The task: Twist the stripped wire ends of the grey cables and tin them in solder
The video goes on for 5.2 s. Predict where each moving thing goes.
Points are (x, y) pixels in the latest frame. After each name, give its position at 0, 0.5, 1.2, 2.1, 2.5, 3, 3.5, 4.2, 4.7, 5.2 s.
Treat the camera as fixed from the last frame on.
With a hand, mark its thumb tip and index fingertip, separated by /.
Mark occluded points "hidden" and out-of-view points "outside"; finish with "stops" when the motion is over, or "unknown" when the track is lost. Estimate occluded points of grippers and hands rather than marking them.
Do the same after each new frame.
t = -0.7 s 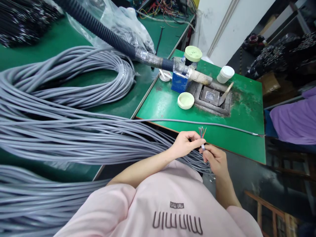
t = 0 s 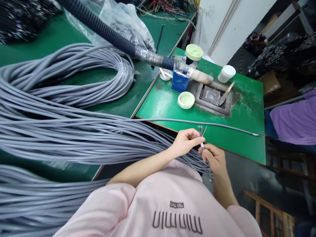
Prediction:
grey cable with stripped end: (203, 147) (230, 170) hidden hidden hidden hidden hidden hidden hidden hidden
grey cable with stripped end: (217, 125) (217, 125) (238, 135) (201, 145) (206, 139) (208, 133) (212, 139) (215, 135) (230, 125) (227, 125)
left hand: (205, 139)/(199, 141) (206, 132)/(204, 127) (203, 151)/(203, 147) (199, 129)/(196, 132) (202, 133)/(198, 134) (199, 132)/(196, 134) (191, 121)/(189, 123) stops
right hand: (203, 150)/(200, 152) (232, 168)/(229, 169) (229, 141)/(224, 134) (201, 150)/(196, 150) (201, 141)/(202, 131) (202, 135)/(200, 134) (196, 109)/(197, 113) (190, 97)/(191, 100) (217, 93)/(220, 96) (217, 94)/(218, 96)

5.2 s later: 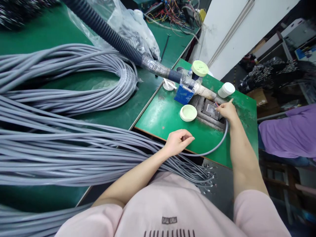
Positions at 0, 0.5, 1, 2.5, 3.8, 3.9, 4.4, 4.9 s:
grey cable with stripped end: (224, 138) (228, 141) (212, 149) (223, 144) (206, 165) (207, 168) (205, 169) (206, 165)
left hand: (194, 138)/(191, 140) (194, 138)/(191, 140) (194, 139)/(192, 140) (194, 138)/(191, 139) (209, 160)/(209, 159) (211, 164)/(210, 163) (208, 165)/(207, 165) (206, 164)/(204, 161)
right hand: (217, 109)/(218, 110) (217, 108)/(220, 113) (191, 111)/(193, 114) (215, 112)/(215, 116) (211, 157)/(207, 149) (213, 155)/(210, 151) (225, 144)/(220, 149) (209, 151)/(207, 157)

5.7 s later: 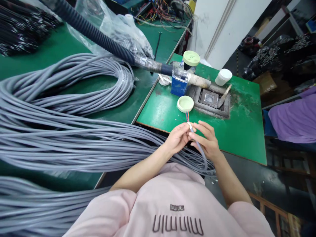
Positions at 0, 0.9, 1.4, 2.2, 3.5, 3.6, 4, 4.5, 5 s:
grey cable with stripped end: (198, 145) (198, 143) (194, 139) (223, 114) (234, 111) (234, 107) (228, 104) (233, 109) (203, 144)
left hand: (190, 124)/(192, 128) (199, 137)/(199, 137) (190, 125)/(191, 126) (181, 114)/(181, 117) (185, 122)/(186, 121) (185, 122)/(186, 122) (185, 122)/(186, 121) (185, 121)/(186, 121) (199, 132)/(203, 133)
right hand: (192, 144)/(189, 136) (199, 123)/(200, 127) (198, 132)/(194, 125) (198, 92)/(196, 92) (224, 85)/(222, 86) (225, 85)/(223, 86) (222, 85)/(220, 86) (223, 88)/(221, 87) (206, 146)/(204, 140)

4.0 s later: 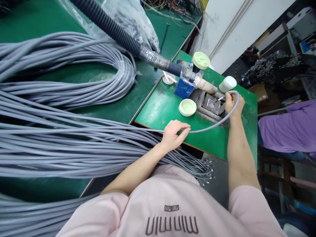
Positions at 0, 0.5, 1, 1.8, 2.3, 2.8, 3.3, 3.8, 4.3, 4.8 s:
grey cable with stripped end: (231, 113) (237, 120) (208, 155) (209, 161) (209, 160) (208, 160) (207, 161) stops
left hand: (190, 129)/(190, 128) (190, 129)/(191, 128) (206, 145)/(207, 144) (216, 160)/(208, 162) (214, 158)/(207, 161) (211, 158)/(206, 160) (210, 154)/(204, 163) (210, 153)/(204, 161) (209, 150)/(203, 159) (209, 150)/(205, 157)
right hand: (227, 94)/(225, 95) (230, 98)/(227, 97) (209, 157)/(210, 153) (207, 163)/(204, 166) (206, 162)/(203, 165) (204, 163)/(203, 166) (203, 164)/(203, 169) (203, 164)/(204, 170) (202, 164)/(202, 169) (202, 164)/(200, 167)

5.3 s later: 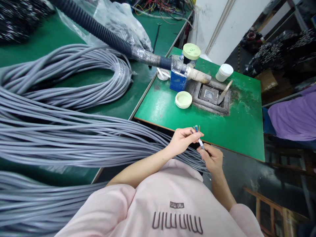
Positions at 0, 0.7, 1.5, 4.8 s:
grey cable with stripped end: (202, 146) (205, 145) (202, 153) hidden
bundle of grey cables: (67, 138) (67, 138) (67, 138) (97, 133)
left hand: (201, 134)/(198, 142) (205, 137)/(203, 137) (203, 139)/(200, 142) (91, 170)/(94, 167)
right hand: (200, 150)/(198, 153) (203, 148)/(199, 151) (200, 157)/(197, 160) (179, 150)/(179, 155)

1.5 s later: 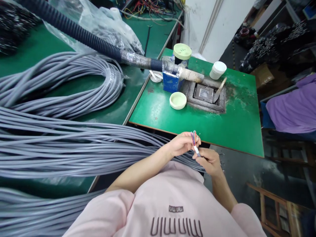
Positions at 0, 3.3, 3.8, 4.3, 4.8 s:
bundle of grey cables: (62, 149) (92, 141) (91, 142) (89, 144) (81, 155)
left hand: (198, 140)/(196, 142) (85, 179)/(88, 175) (87, 183)/(90, 174) (78, 183)/(81, 176) (72, 187)/(71, 186)
right hand: (196, 158)/(194, 161) (178, 151)/(179, 156) unknown

